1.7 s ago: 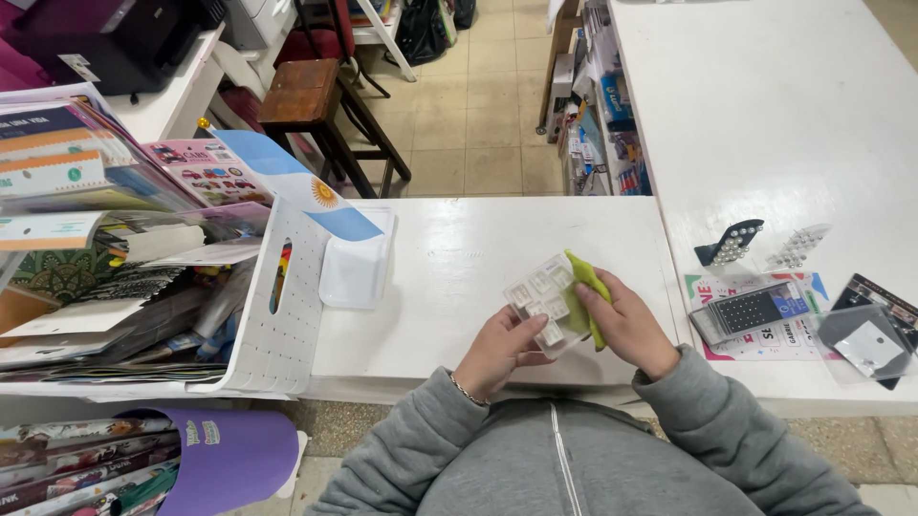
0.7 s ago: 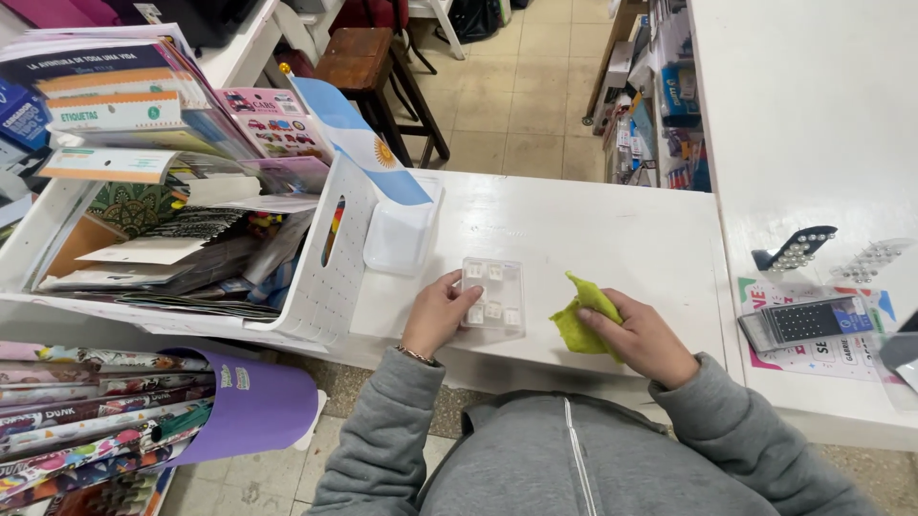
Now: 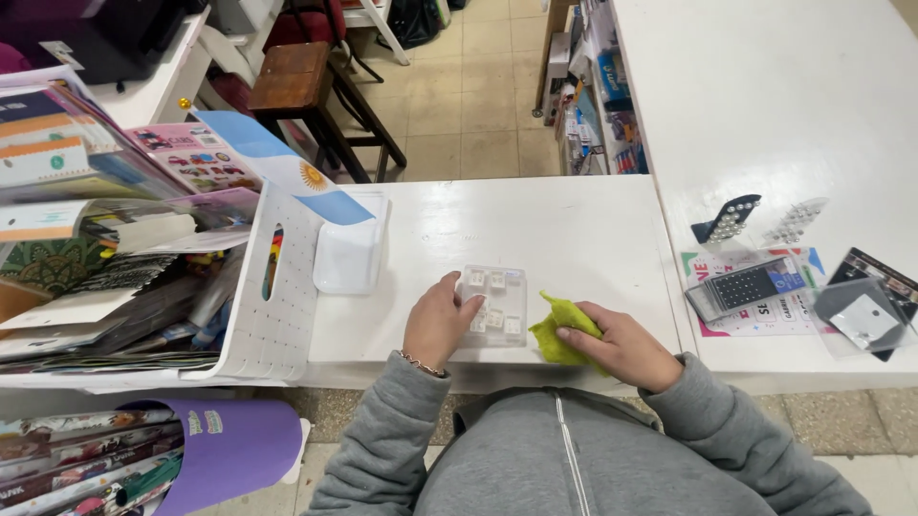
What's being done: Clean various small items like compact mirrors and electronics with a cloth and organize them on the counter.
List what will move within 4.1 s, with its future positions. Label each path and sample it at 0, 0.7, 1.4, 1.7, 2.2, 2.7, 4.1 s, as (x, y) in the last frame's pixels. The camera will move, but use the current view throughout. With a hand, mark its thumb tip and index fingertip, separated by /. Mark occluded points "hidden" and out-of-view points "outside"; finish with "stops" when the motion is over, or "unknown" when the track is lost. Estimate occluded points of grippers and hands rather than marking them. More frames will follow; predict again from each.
lime green cloth: (565, 331) (736, 357) (863, 402) (864, 382) outside (804, 378) (647, 365)
black body piercing card: (878, 294) (878, 294) (899, 312) (850, 324) outside (741, 292) (604, 300)
clear square case with white packet: (862, 320) (862, 320) (887, 298) (879, 274) (892, 300) (871, 295) (871, 295)
left hand: (479, 299)/(455, 277) (704, 324)/(703, 297) (862, 323)/(889, 256) (867, 306)/(879, 240) (879, 323)/(890, 264) (728, 269)/(742, 274) (598, 283)/(595, 277)
right hand: (563, 332)/(556, 317) (736, 362)/(730, 339) (858, 401)/(870, 345) (878, 404)/(878, 363) outside (786, 380)/(812, 349) (644, 307)/(611, 310)

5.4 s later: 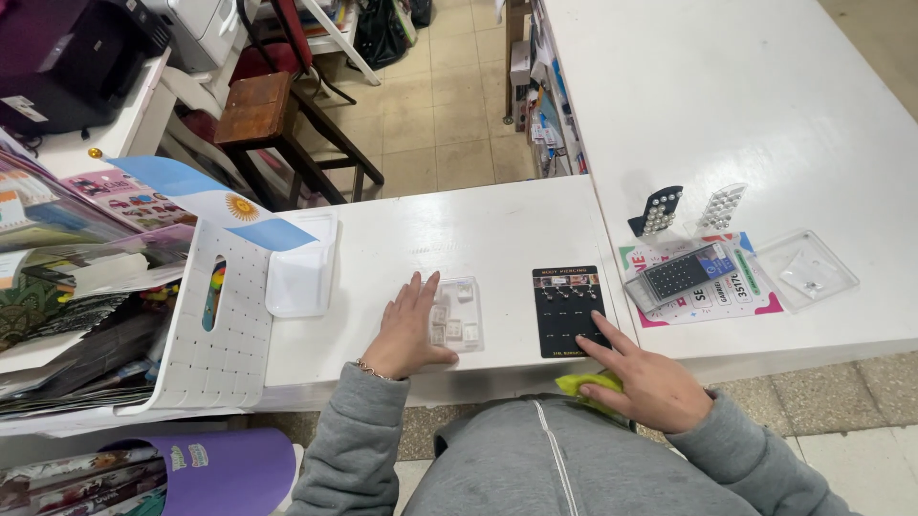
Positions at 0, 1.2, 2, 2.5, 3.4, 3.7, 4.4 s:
lime green cloth: (591, 390) (538, 394) (527, 393) (524, 393) (761, 408) (885, 376) (808, 363)
black body piercing card: (569, 311) (524, 309) (503, 314) (503, 315) (495, 307) stops
clear square case with white packet: (806, 269) (806, 269) (806, 269) (806, 269) (800, 268) (810, 281) (806, 326)
left hand: (453, 362)/(434, 272) (451, 364)/(438, 280) (448, 365)/(434, 281) (453, 363)/(429, 276) (782, 308)/(771, 298) (787, 312)/(779, 305) (804, 333)/(805, 267)
right hand: (581, 389)/(581, 340) (541, 400)/(518, 336) (532, 401)/(503, 341) (530, 401)/(504, 340) (765, 411)/(760, 391) outside/(899, 368) (814, 348)/(800, 348)

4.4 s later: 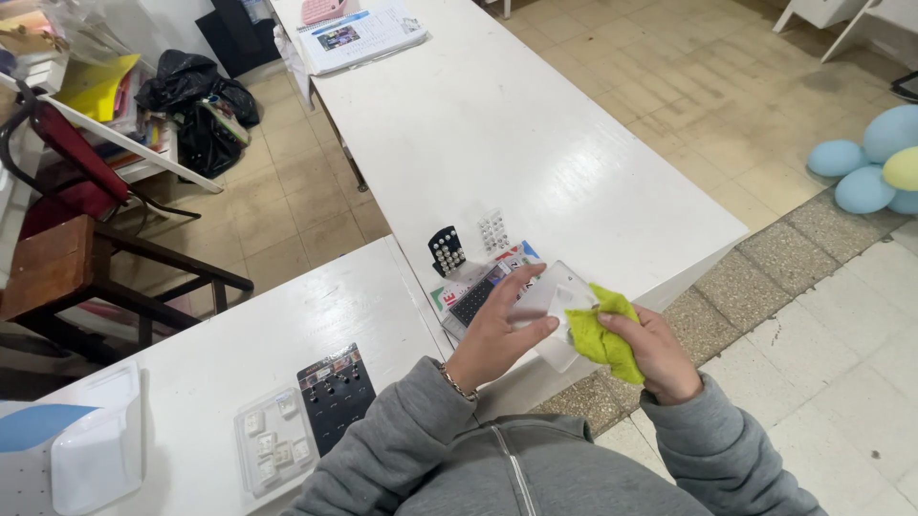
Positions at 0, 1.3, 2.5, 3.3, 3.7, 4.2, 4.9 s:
lime green cloth: (605, 331) (417, 369) (422, 425) (412, 439) (415, 441) stops
clear case of small white earring cards: (277, 443) (277, 443) (277, 443) (261, 424) (287, 432) (284, 435) (282, 438)
clear square case with white packet: (559, 312) (349, 385) (311, 429) (322, 422) (319, 414) stops
left hand: (558, 319)/(546, 264) (379, 405)/(375, 338) (289, 418)/(279, 381) (347, 464)/(325, 391) (319, 469)/(283, 387) (291, 480)/(279, 408) (289, 480)/(271, 411)
right hand: (603, 318)/(597, 321) (422, 367)/(407, 359) (384, 402)/(393, 414) (374, 421)/(395, 402) (381, 421)/(396, 385) (383, 436)/(392, 389) (385, 435)/(395, 388)

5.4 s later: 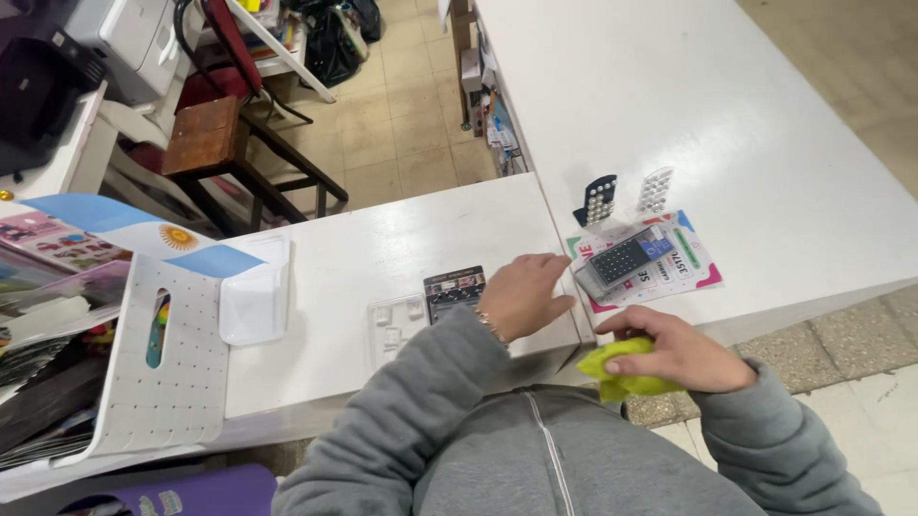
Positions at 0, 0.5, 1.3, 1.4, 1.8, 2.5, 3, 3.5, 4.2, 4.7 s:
lime green cloth: (625, 368) (728, 307) (625, 261) (647, 288) (642, 309) (611, 297) (611, 308) (602, 315) (619, 332) (617, 332)
rectangular case with black stud insert: (624, 259) (636, 250) (605, 271) (610, 286) (599, 291) (557, 267) (553, 268) (548, 269) stops
left hand: (571, 301)/(564, 257) (618, 279)/(620, 219) (615, 300)/(611, 209) (609, 315)/(615, 224) (597, 322)/(589, 233) (558, 293)/(547, 241) (556, 297)/(550, 239) (551, 309)/(550, 249) (516, 275)/(528, 226) (522, 279)/(527, 221)
right hand: (607, 371)/(597, 335) (738, 295)/(736, 282) (620, 282)/(622, 269) (640, 287)/(638, 259) (633, 285)/(618, 279) (589, 311)/(593, 259) (589, 315)/(586, 266) (600, 315)/(579, 272) (600, 305)/(587, 262) (592, 319)/(587, 269)

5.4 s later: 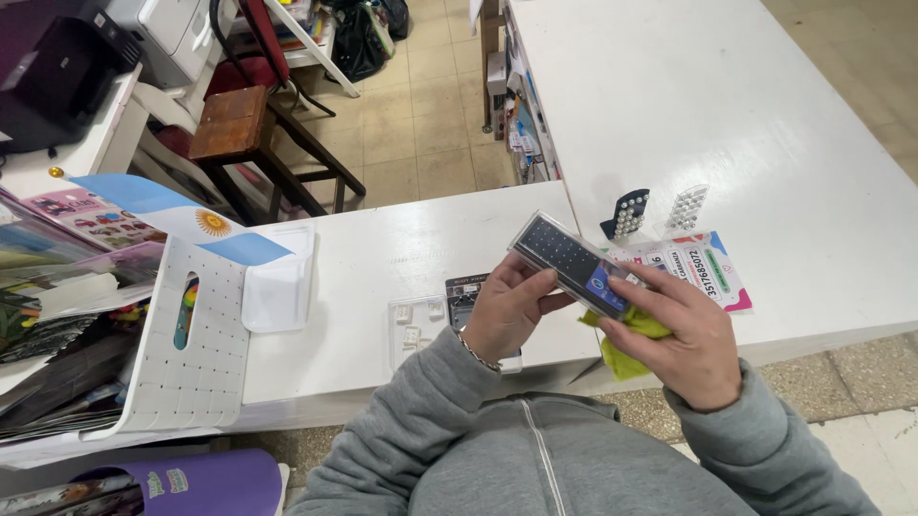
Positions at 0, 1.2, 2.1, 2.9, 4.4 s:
lime green cloth: (627, 340) (635, 305) (666, 308) (657, 316) (643, 327)
rectangular case with black stud insert: (572, 265) (571, 300) (554, 308) stops
left hand: (551, 277)/(552, 245) (548, 283)/(538, 254) (561, 358)/(569, 296) (561, 357)/(569, 285) (565, 354)/(567, 280)
right hand: (601, 323)/(611, 283) (622, 294)/(624, 293) (661, 299)/(660, 289) (650, 309)/(648, 298) (626, 318)/(629, 305)

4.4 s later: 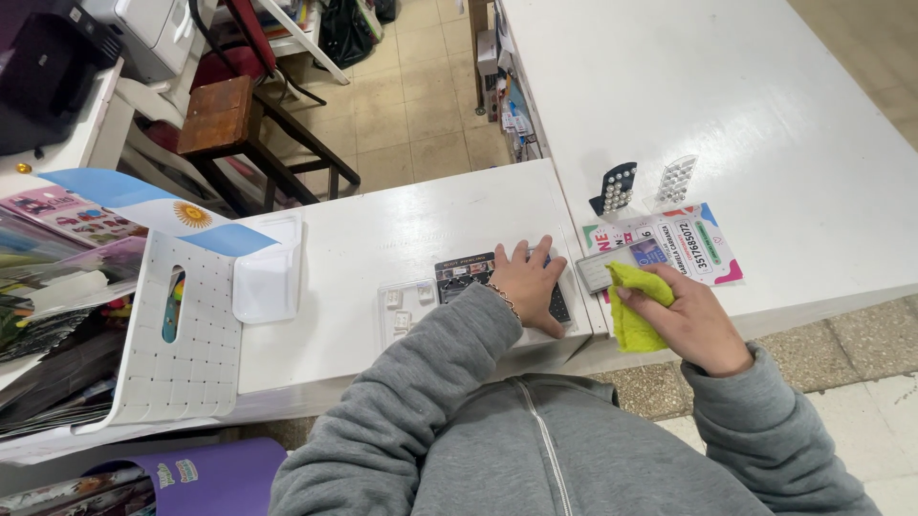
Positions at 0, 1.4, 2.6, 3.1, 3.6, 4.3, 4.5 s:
lime green cloth: (637, 305) (571, 337) (662, 332) (635, 287) (623, 304) (578, 351) (581, 345)
rectangular case with black stud insert: (554, 294) (525, 294) (522, 275) (522, 275) (522, 275) (538, 308) (538, 308)
rectangular case with white stud insert: (622, 264) (622, 264) (661, 352) (673, 254) (597, 281) (578, 292) (577, 290)
left hand: (560, 336)/(560, 261) (512, 253)/(517, 241) (609, 336)/(649, 272) (618, 305)/(612, 245) (578, 258)/(574, 228) (551, 257)/(541, 248) (552, 256)/(547, 251)
right hand: (619, 297)/(623, 283) (560, 326)/(551, 315) (647, 336)/(636, 301) (627, 276)/(628, 259) (606, 309)/(619, 294) (596, 363)/(566, 324) (605, 355)/(573, 318)

